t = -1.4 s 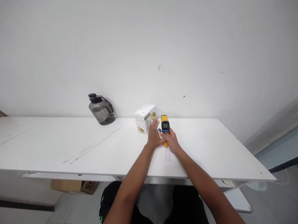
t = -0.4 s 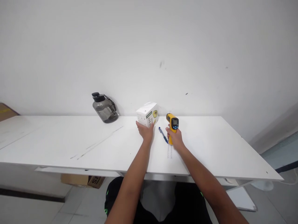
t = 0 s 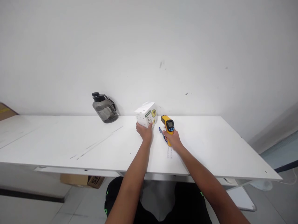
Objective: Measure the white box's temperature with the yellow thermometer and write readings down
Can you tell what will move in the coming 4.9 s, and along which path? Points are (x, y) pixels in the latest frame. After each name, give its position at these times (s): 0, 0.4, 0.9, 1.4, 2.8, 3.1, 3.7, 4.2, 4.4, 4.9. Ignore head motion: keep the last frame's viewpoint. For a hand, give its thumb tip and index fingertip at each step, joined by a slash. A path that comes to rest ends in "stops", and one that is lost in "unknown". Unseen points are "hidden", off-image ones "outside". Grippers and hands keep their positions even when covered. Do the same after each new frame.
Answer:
white box with avocado print: (146, 114) (148, 113) (156, 113) (158, 113) (151, 115) stops
left hand: (151, 123)/(139, 121) (152, 121)/(140, 119) (156, 121)/(144, 117) (156, 121)/(147, 116) (151, 121)/(140, 119) stops

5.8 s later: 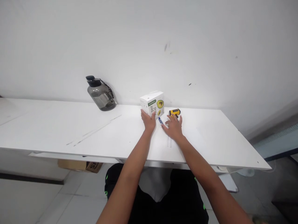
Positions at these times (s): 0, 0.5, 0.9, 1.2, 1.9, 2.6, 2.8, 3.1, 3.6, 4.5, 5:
blue pen: (162, 123) (177, 108) (182, 117) (182, 128) (183, 129) stops
left hand: (154, 112)/(141, 109) (154, 113)/(142, 107) (172, 127)/(172, 123) (171, 127)/(171, 127) stops
right hand: (163, 124)/(165, 124) (177, 114)/(176, 114) (179, 118)/(183, 118) (174, 125)/(176, 131) (172, 128)/(173, 134) (173, 129)/(174, 134) stops

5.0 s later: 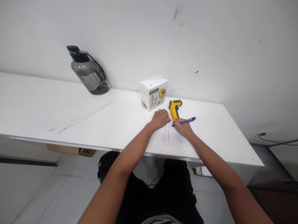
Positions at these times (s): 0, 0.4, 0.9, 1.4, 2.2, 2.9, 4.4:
white box with avocado print: (154, 94) (154, 94) (154, 94) (154, 94) (154, 94) (153, 92) (167, 102)
blue pen: (185, 121) (185, 122) (186, 121) (175, 129) (163, 129) stops
left hand: (170, 120)/(168, 120) (170, 119)/(168, 120) (170, 120)/(168, 120) (167, 111)/(168, 113) (162, 104)/(164, 105) (155, 102)/(138, 95) (162, 108)/(156, 103)
right hand: (174, 121)/(174, 126) (174, 121)/(174, 126) (174, 119)/(174, 124) (171, 122)/(170, 116) (173, 117)/(174, 114) (179, 119)/(179, 112) (172, 118)/(174, 117)

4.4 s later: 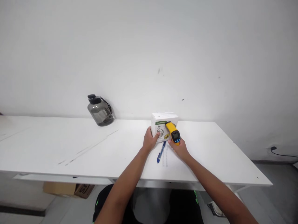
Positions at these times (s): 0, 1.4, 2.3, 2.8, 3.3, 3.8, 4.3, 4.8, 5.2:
white box with avocado print: (163, 126) (162, 123) (154, 121) stops
yellow infrared thermometer: (173, 133) (170, 137) (179, 130) (179, 129) (179, 128) (173, 130) (176, 130) (179, 132) (179, 132)
left hand: (159, 132)/(154, 128) (158, 133)/(151, 126) (154, 128)/(145, 126) (155, 128)/(145, 126) (155, 128)/(145, 126) (156, 129)/(146, 126) (157, 129)/(146, 126) (157, 130)/(148, 128) (157, 132)/(146, 126)
right hand: (168, 140)/(170, 139) (165, 146)/(167, 143) (172, 135)/(177, 132) (173, 134)/(176, 132) (175, 137)/(181, 130) (175, 137)/(177, 132) (180, 135)/(180, 130) (164, 148)/(161, 148) (169, 145)/(164, 146)

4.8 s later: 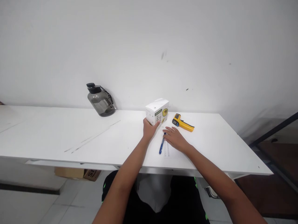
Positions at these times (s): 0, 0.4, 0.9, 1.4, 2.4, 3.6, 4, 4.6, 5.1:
blue pen: (162, 144) (161, 140) (174, 131) (162, 149) (180, 136) (180, 132) stops
left hand: (159, 121)/(150, 119) (159, 122)/(147, 116) (164, 124)/(155, 117) (171, 133)/(170, 132) (168, 133)/(167, 132) (166, 133)/(165, 131) stops
right hand: (166, 138)/(162, 138) (171, 136)/(166, 136) (177, 128)/(178, 127) (176, 131)/(173, 129) (169, 134)/(168, 133) (171, 135)/(172, 137) stops

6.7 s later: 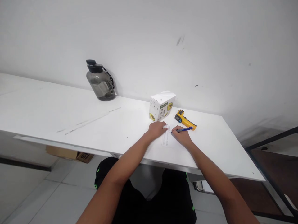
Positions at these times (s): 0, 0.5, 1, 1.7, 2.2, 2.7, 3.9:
yellow infrared thermometer: (184, 120) (184, 120) (184, 120) (180, 117) (181, 116) (177, 114) (176, 118)
blue pen: (183, 129) (184, 128) (178, 136) (171, 135) stops
left hand: (167, 128)/(166, 125) (167, 128)/(166, 125) (166, 125)/(163, 126) (159, 114)/(156, 117) (160, 113)/(142, 103) (160, 117)/(150, 109) (162, 115)/(152, 107)
right hand: (173, 130)/(173, 132) (174, 131)/(174, 133) (173, 129)/(171, 126) (180, 122)/(181, 117) (180, 122)/(185, 117) (174, 122)/(175, 115) (168, 126)/(170, 123)

